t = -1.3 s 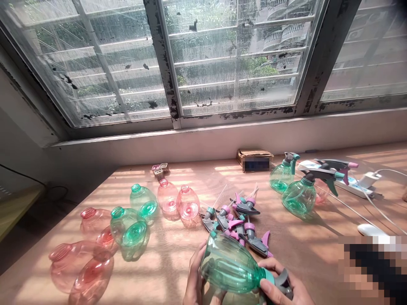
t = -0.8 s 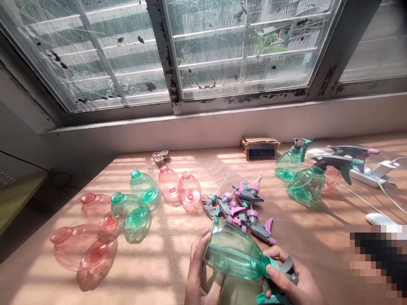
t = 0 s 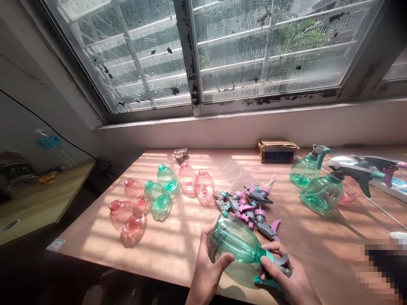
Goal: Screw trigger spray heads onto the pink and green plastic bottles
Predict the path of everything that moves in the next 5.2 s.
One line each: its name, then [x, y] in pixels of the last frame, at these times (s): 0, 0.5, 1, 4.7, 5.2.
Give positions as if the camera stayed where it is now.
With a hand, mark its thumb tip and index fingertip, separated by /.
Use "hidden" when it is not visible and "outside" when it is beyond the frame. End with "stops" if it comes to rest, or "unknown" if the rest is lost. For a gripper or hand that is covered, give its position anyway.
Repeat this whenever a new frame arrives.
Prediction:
green bottle with teal and grey spray head: [240, 241] [239, 254] [236, 257] [356, 221] [356, 221]
left hand: [231, 252]/[221, 229] [223, 256]/[213, 227] [200, 241]/[207, 218] [236, 252]/[235, 235] [235, 251]/[235, 235]
right hand: [261, 259]/[260, 256] [263, 267]/[256, 249] [267, 280]/[252, 255] unknown

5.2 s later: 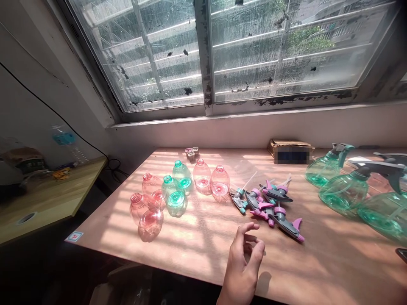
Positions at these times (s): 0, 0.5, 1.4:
green plastic bottle: [173, 193] [173, 193] [209, 226]
left hand: [262, 243]/[259, 228] [179, 187]/[165, 177] [222, 227]/[202, 206]

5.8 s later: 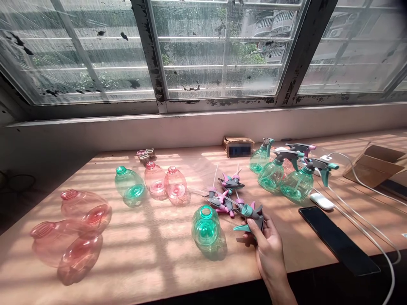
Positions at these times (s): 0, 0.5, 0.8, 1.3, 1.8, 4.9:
green plastic bottle: [206, 227] [206, 227] [206, 227] [199, 227] [182, 226] [205, 226]
teal and grey trigger spray head: [252, 217] [252, 216] [253, 217] [258, 223] [252, 226] [240, 240]
right hand: [249, 218]/[252, 213] [248, 218]/[252, 212] [250, 217]/[253, 212] [259, 217]/[257, 218] [247, 222]/[249, 218] [228, 238]/[227, 229]

